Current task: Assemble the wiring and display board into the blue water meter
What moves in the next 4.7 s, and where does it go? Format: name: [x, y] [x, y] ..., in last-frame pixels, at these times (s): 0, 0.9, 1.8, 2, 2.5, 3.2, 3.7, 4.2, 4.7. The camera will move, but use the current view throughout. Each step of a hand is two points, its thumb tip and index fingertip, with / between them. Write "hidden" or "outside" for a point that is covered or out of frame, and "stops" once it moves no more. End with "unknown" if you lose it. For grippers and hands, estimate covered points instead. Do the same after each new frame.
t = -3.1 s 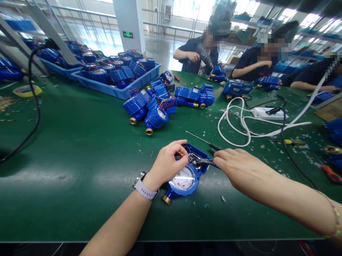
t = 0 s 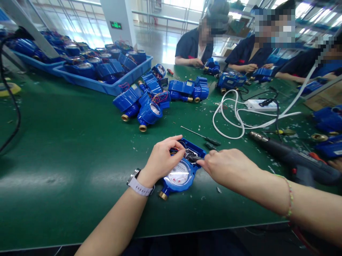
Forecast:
blue-handled cutting pliers: hidden [210, 152] [223, 158] [223, 158] [223, 158] [223, 158] [223, 158] [223, 158] [223, 153]
left hand: [183, 150]/[185, 153] [169, 152]/[170, 150] [177, 159]/[177, 162] [177, 158]/[176, 161] [177, 158]/[176, 161] [174, 157]/[174, 160] [174, 157]/[174, 158] [177, 154]/[178, 154] [185, 153]/[183, 157]

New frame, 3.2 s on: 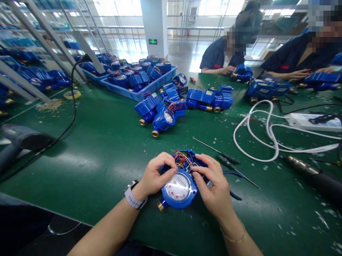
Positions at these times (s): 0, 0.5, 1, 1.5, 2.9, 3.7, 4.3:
blue-handled cutting pliers: [231, 183] [231, 183] [231, 183] [232, 178] [263, 175] [264, 180] [269, 183]
left hand: [176, 169]/[175, 172] [176, 168]/[176, 170] [179, 167]/[181, 167] [189, 167]/[186, 171] [186, 164]/[182, 168] [188, 157]/[181, 166] [175, 154]/[177, 157]
right hand: [196, 173]/[191, 171] [201, 172]/[195, 164] [222, 185]/[226, 170] [225, 185]/[224, 173] [241, 181]/[241, 173] stops

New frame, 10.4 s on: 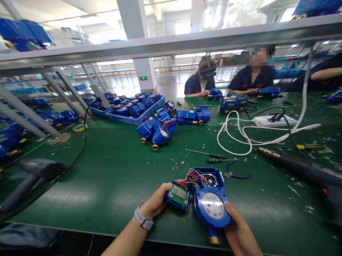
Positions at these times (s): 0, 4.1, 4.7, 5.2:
blue water meter with open housing: [209, 199] hidden [198, 192] [199, 191]
left hand: [173, 183]/[187, 183] [196, 179]/[194, 178] [180, 177]/[184, 179] [192, 175]/[195, 174]

